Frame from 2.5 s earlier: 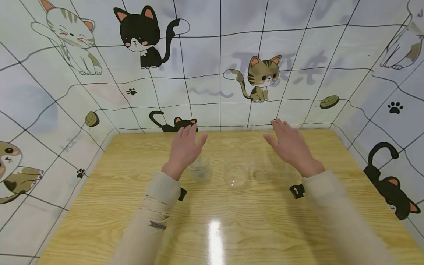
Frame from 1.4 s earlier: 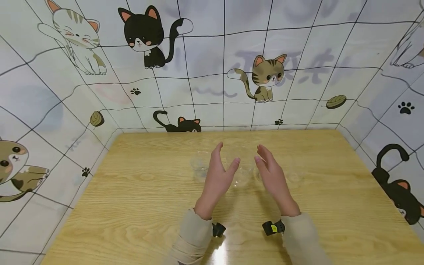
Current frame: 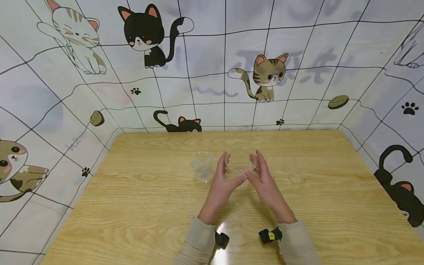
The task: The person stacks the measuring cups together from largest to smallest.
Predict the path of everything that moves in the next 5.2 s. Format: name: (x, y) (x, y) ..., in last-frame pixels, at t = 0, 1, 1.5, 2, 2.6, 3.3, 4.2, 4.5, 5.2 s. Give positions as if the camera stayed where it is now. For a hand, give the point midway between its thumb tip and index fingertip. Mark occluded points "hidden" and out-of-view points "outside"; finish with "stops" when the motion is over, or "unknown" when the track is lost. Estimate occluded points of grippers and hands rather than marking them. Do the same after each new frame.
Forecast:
large clear plastic measuring cup: (240, 167) (238, 169) (237, 170) (237, 171) (235, 173) stops
right hand: (255, 161) (251, 164) (249, 167) stops

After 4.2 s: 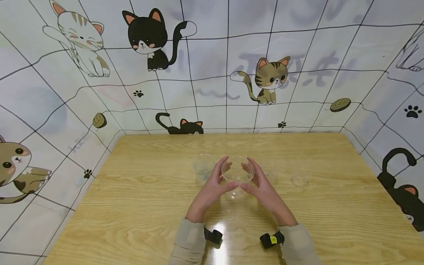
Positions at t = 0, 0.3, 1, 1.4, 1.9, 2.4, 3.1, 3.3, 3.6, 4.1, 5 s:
left hand: (234, 169) (234, 168) (233, 164) (231, 163) (218, 160) (212, 158) (209, 161) (208, 161) (208, 161) (208, 161) (207, 164)

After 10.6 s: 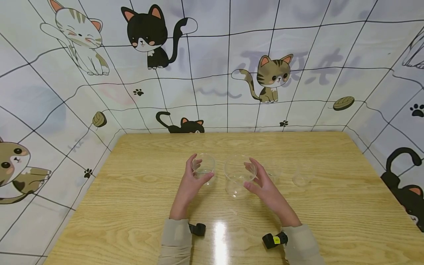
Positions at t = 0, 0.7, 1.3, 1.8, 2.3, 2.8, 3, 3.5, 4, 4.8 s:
medium clear plastic measuring cup: (205, 169) (204, 169) (204, 169) (204, 169) (204, 168) (205, 166) (207, 166) (210, 164) (209, 163) (208, 160)

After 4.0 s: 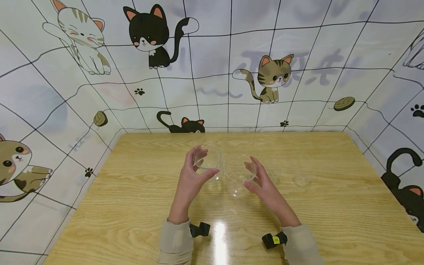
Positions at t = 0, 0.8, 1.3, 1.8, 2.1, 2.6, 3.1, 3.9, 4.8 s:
medium clear plastic measuring cup: (210, 163) (209, 160) (209, 157) (214, 157) (218, 157) (222, 158) (225, 158) (232, 157) (236, 161)
left hand: (211, 158) (211, 155) (210, 154) (215, 153) (220, 154) (223, 154) (227, 155) (234, 153) (239, 158)

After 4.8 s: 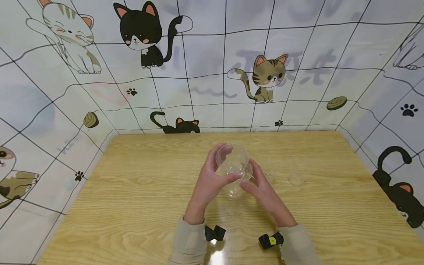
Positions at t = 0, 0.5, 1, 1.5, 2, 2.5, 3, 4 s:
medium clear plastic measuring cup: (233, 162) (233, 164) (235, 166) (235, 168) (236, 169) stops
left hand: (235, 159) (235, 160) (237, 164) (238, 166) stops

